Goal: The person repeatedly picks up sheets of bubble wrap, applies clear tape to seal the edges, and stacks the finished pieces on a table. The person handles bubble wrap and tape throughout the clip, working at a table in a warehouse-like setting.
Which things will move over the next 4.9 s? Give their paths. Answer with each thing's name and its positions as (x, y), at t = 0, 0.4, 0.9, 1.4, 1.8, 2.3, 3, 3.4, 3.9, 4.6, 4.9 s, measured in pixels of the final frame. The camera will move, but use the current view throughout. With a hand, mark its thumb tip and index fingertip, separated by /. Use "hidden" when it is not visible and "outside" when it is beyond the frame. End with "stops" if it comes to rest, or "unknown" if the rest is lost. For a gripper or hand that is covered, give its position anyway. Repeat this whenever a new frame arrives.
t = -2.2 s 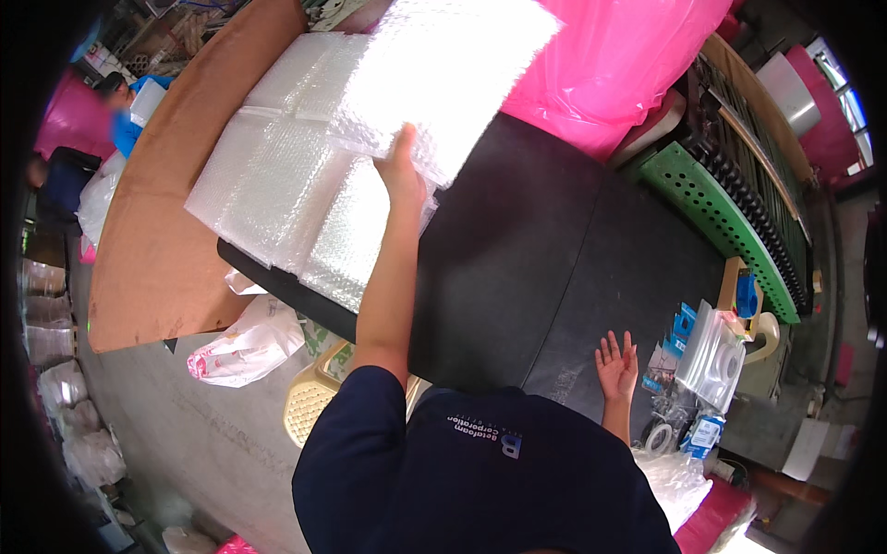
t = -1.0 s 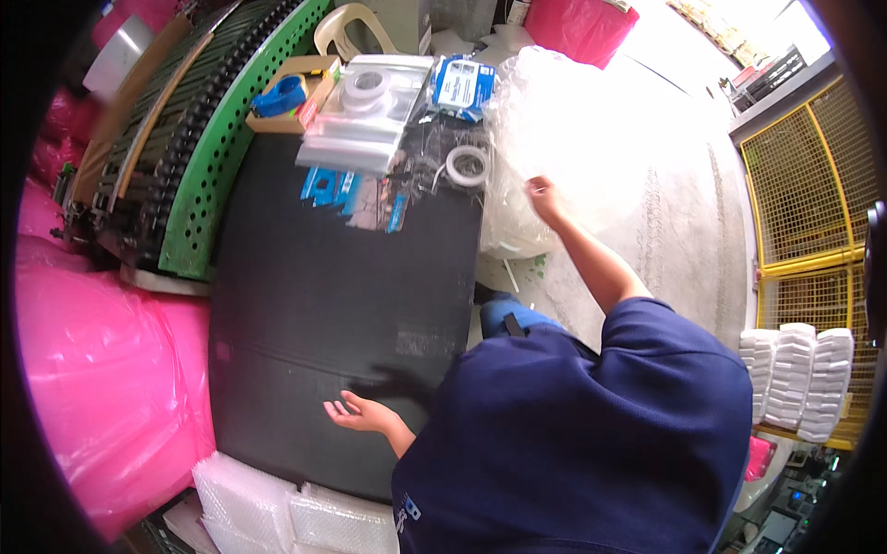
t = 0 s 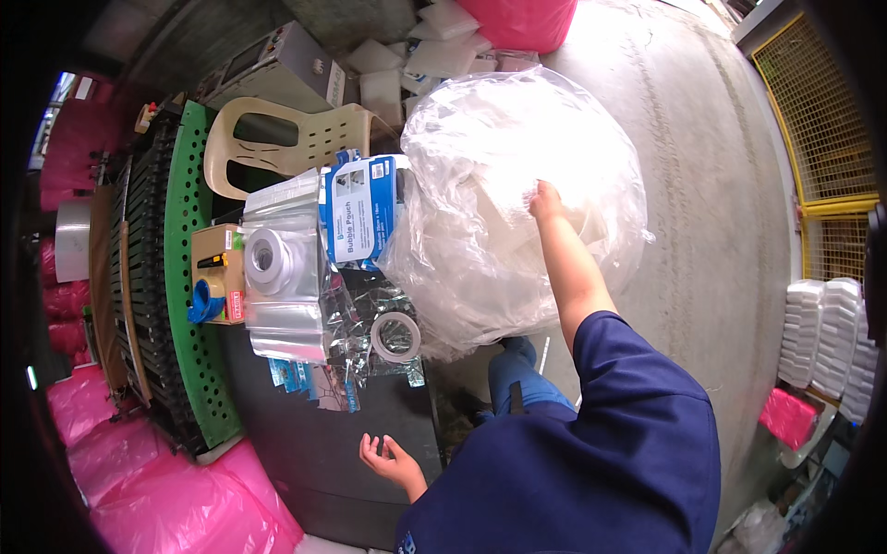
clear bubble wrap pouch: hidden hidden hidden hidden (501, 232) (347, 396) (369, 469) (370, 469) (365, 474) (379, 511) (394, 524)
clear bubble wrap pouch: hidden hidden hidden hidden (503, 242) (333, 442) (345, 465) (361, 469) (347, 479) (356, 511) (348, 503)
clear bubble wrap pouch: hidden hidden hidden hidden (509, 242) (344, 437) (368, 484) (484, 259) hidden hidden hidden
white tape roll: (395, 337) (395, 337) (395, 337) (395, 337) (395, 337) (395, 337) (395, 337) (395, 337) (393, 334) (362, 416) (382, 471)
left hand: (384, 440)/(368, 437) (393, 457)/(378, 456) (399, 458)/(385, 456) (401, 443)/(389, 441) (407, 430)/(397, 426) (389, 430)/(367, 402) (357, 490)/(335, 481) (379, 482)/(358, 495) (387, 457)/(367, 455) (345, 496)/(339, 495) (365, 477)/(370, 468)
right hand: (528, 183)/(529, 183) (573, 180)/(568, 180) (587, 177)/(585, 176) (576, 170)/(576, 171) (543, 237)/(543, 237) (393, 450)/(390, 449) (541, 308)/(544, 274) (522, 267)/(510, 248) (391, 312)/(364, 308) (358, 412)/(345, 404) (384, 477)/(369, 477)

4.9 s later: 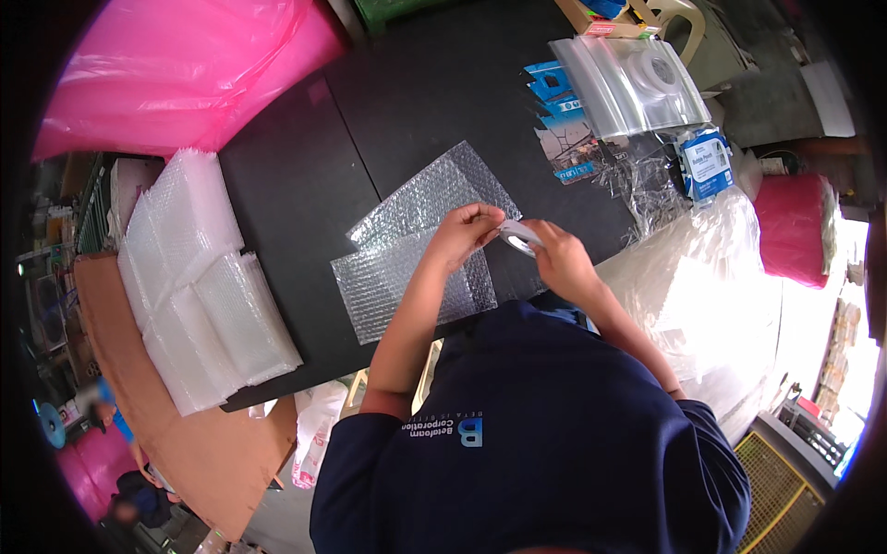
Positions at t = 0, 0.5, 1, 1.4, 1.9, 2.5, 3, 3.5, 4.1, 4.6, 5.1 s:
clear bubble wrap pouch: (405, 284) (405, 284) (405, 284) (405, 284) (451, 271) (436, 276) (441, 272) (447, 279) (433, 275) (313, 240) (316, 240)
clear bubble wrap pouch: (432, 201) (432, 201) (432, 201) (432, 201) (432, 201) (432, 201) (432, 201) (432, 201) (432, 201) (432, 201) (450, 230)
white tape roll: (523, 237) (523, 298) hidden hidden hidden (565, 248) (555, 249) (565, 259) (565, 259) (563, 260) (609, 226)
left hand: (496, 215)/(500, 216) (468, 224)/(465, 221) (463, 194)/(464, 188) (463, 193)/(464, 189) (464, 186)/(467, 180) (508, 241)/(506, 232) (501, 240)/(502, 229) (501, 239)/(499, 231) (431, 254)/(381, 227) (355, 222)/(314, 209) (444, 272)/(431, 238)
right hand: (538, 246)/(527, 226) (515, 302)/(509, 277) (528, 297)/(522, 266) (530, 292)/(522, 260) (526, 288)/(519, 256) (523, 246)/(520, 244) (528, 225)/(520, 213) (649, 281)/(674, 262) (682, 288)/(708, 272) (564, 247)/(554, 224) (614, 221)/(616, 211)

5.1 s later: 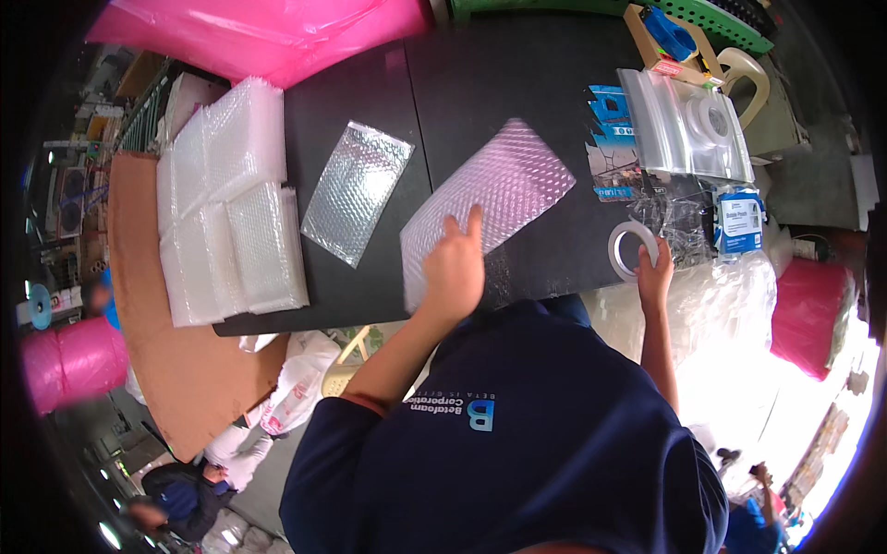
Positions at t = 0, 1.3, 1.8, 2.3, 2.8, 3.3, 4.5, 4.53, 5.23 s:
clear bubble wrap pouch: (356, 193) (356, 193) (356, 193) (356, 193) (356, 193) (356, 193) (378, 185) (376, 185) (389, 206)
clear bubble wrap pouch: (485, 208) (479, 253) (479, 253) (474, 247) (479, 259) (479, 257) (394, 189) (392, 188) (388, 209)
white tape roll: (633, 251) hidden hidden hidden (597, 224) (597, 226) (674, 221) stops
left hand: (469, 248)/(466, 213) (500, 181)/(491, 172) (501, 179)/(491, 172) (542, 216)/(534, 212) (542, 222)/(531, 216) (540, 222)/(531, 214) (365, 192)/(347, 182) (367, 191)/(352, 179) (368, 218)/(365, 205)
right hand: (639, 247)/(643, 239) (565, 274)/(558, 251) (562, 268)/(560, 249) (562, 260)/(563, 259) (554, 229)/(552, 222) (564, 202)/(554, 194) (628, 223)/(642, 197) (612, 220)/(627, 194) (454, 168)/(445, 161)

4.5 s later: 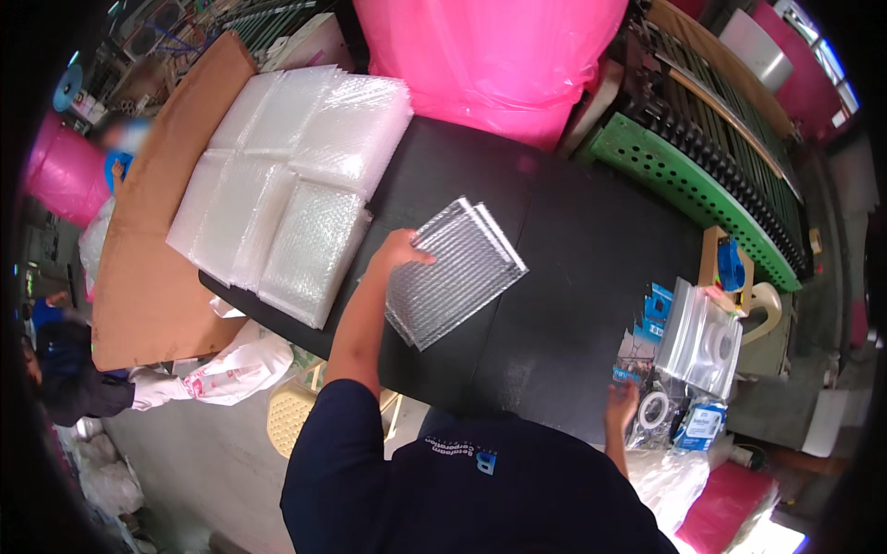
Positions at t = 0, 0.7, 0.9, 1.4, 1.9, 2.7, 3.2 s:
clear bubble wrap pouch: (446, 266) (463, 303) (445, 302) (353, 121) (343, 129) (357, 125) (357, 125)
clear bubble wrap pouch: (457, 277) (466, 309) (443, 308) (350, 126) (343, 132) (354, 127) (354, 127)
left hand: (435, 265)/(423, 243) (435, 299)/(438, 285) (421, 284)/(417, 268) (396, 302)/(387, 286) (397, 304)/(387, 287) (437, 343)/(438, 339) (598, 491)/(611, 481)
right hand: (607, 391)/(628, 376) (529, 302)/(521, 287) (505, 297)/(497, 288) (420, 106)/(421, 90) (393, 108)/(416, 94) (566, 458)/(569, 455) (635, 491)/(632, 474)

